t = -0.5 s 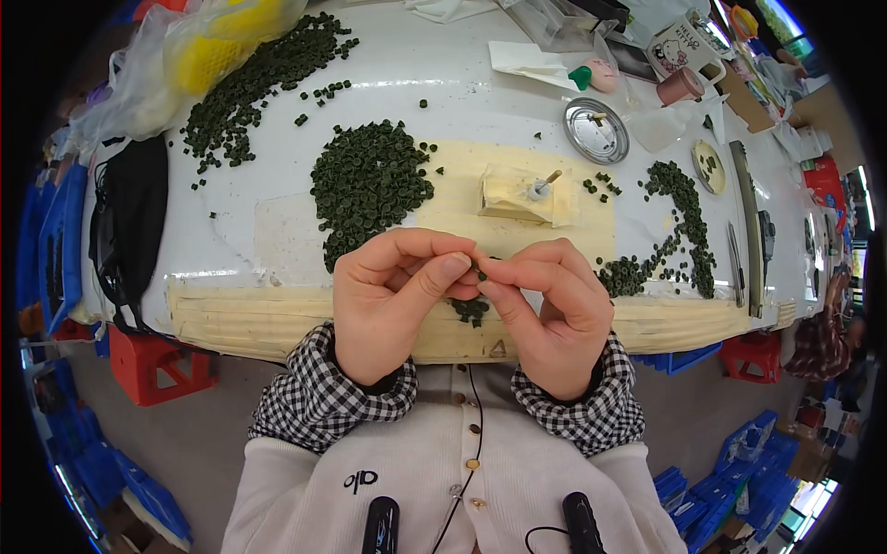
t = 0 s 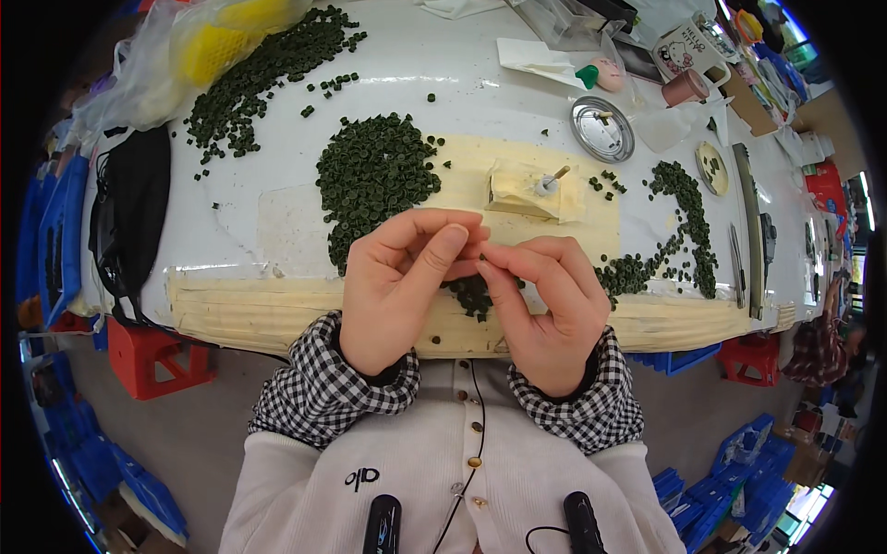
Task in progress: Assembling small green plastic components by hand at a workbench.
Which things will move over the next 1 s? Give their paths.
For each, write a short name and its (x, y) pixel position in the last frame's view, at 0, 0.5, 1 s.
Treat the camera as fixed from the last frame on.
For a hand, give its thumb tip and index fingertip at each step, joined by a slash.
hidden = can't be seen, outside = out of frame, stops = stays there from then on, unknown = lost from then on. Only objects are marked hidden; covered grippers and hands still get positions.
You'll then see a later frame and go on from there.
small green plastic component: (482, 258) (506, 242) (509, 238)
left hand: (453, 234)/(469, 215) (396, 191)/(437, 177) (91, 359)/(111, 322)
right hand: (491, 267)/(496, 246) (508, 252)/(516, 232) (511, 249)/(517, 232)

